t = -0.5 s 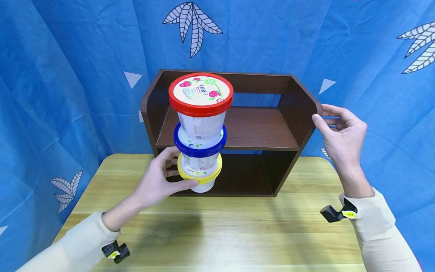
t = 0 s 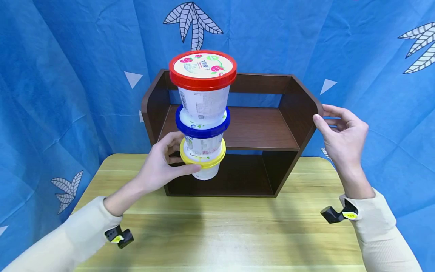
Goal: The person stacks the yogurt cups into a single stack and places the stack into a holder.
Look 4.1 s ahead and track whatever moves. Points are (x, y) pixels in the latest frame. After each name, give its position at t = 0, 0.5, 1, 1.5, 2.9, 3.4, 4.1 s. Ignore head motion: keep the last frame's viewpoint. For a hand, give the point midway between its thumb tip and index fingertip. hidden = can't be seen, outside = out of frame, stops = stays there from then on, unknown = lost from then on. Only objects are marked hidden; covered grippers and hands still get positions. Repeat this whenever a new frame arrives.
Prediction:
stack of three yogurt cups: (203, 117) (208, 104) (214, 96) (220, 89) (227, 85) (227, 85) hidden
left hand: (197, 151) (201, 141) (204, 132) (211, 124) (217, 115) (217, 114) unknown

